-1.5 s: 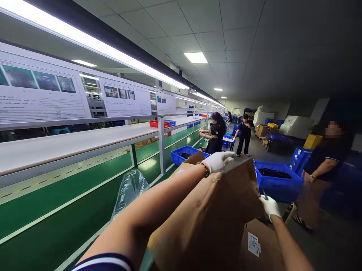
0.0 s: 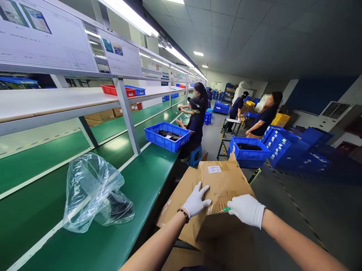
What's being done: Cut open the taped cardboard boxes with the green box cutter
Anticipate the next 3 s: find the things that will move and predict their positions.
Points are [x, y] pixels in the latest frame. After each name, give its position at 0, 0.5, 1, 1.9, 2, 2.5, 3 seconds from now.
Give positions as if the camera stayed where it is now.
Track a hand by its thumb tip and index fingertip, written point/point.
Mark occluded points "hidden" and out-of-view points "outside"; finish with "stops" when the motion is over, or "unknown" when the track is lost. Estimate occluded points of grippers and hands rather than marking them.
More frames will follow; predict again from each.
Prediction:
cardboard box with one small white label: [223, 197] [223, 196] [227, 198] [230, 196] [230, 197] [230, 197] [237, 196]
green box cutter: [226, 210] [224, 212] [258, 207] [248, 203] [250, 206] [259, 224] [247, 226]
left hand: [210, 202]/[207, 187] [210, 203]/[208, 188] [211, 204]/[209, 188] [236, 232]/[237, 213] [236, 232]/[238, 219] [232, 222]/[230, 222] [241, 215]/[236, 215]
right hand: [230, 211]/[233, 210] [230, 212]/[232, 212] [265, 206]/[265, 208] [251, 206]/[248, 205] [252, 208]/[250, 208] [258, 226]/[254, 220] [250, 230]/[245, 224]

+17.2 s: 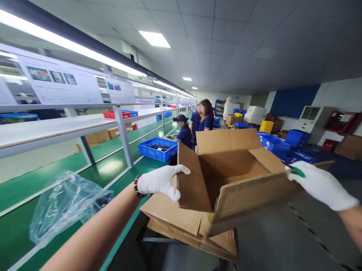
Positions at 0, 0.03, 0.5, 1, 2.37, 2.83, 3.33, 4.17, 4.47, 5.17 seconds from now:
cardboard box with two shipping labels: [232, 181] [227, 179] [179, 173] hidden [185, 173] [185, 173] [185, 172] [187, 175] [187, 173] [189, 171]
green box cutter: [297, 172] [288, 165] [236, 155] [208, 173] [170, 182] hidden hidden hidden hidden [201, 175]
left hand: [185, 193]/[190, 174] [178, 192]/[184, 172] [193, 132]/[190, 128] unknown
right hand: [290, 175]/[290, 172] [282, 171]/[282, 168] [228, 153]/[230, 153] [206, 173]/[205, 171] [180, 183]/[172, 181] [178, 180]/[170, 179] [186, 181]/[180, 180] [195, 179]/[188, 178] [201, 182]/[197, 182] [208, 181]/[204, 174]

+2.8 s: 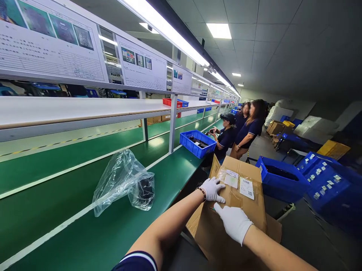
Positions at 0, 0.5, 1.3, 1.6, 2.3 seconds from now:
left hand: [226, 204]/[225, 186] [226, 204]/[225, 186] [229, 204]/[227, 187] [229, 204]/[227, 187] [227, 232]/[235, 220]
right hand: [229, 217]/[217, 205] [245, 228]/[232, 216] [259, 233]/[244, 220] [270, 244]/[258, 235] [270, 233]/[261, 215]

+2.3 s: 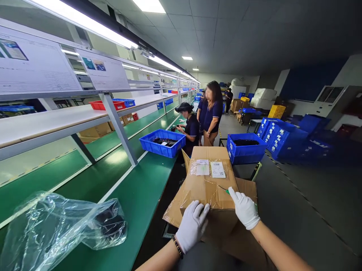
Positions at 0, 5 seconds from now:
cardboard box with two shipping labels: [210, 187] [222, 192]
green box cutter: [227, 191] [264, 208]
left hand: [204, 221]/[209, 206] [196, 189]/[189, 182]
right hand: [239, 201]/[231, 189] [263, 206]/[258, 209]

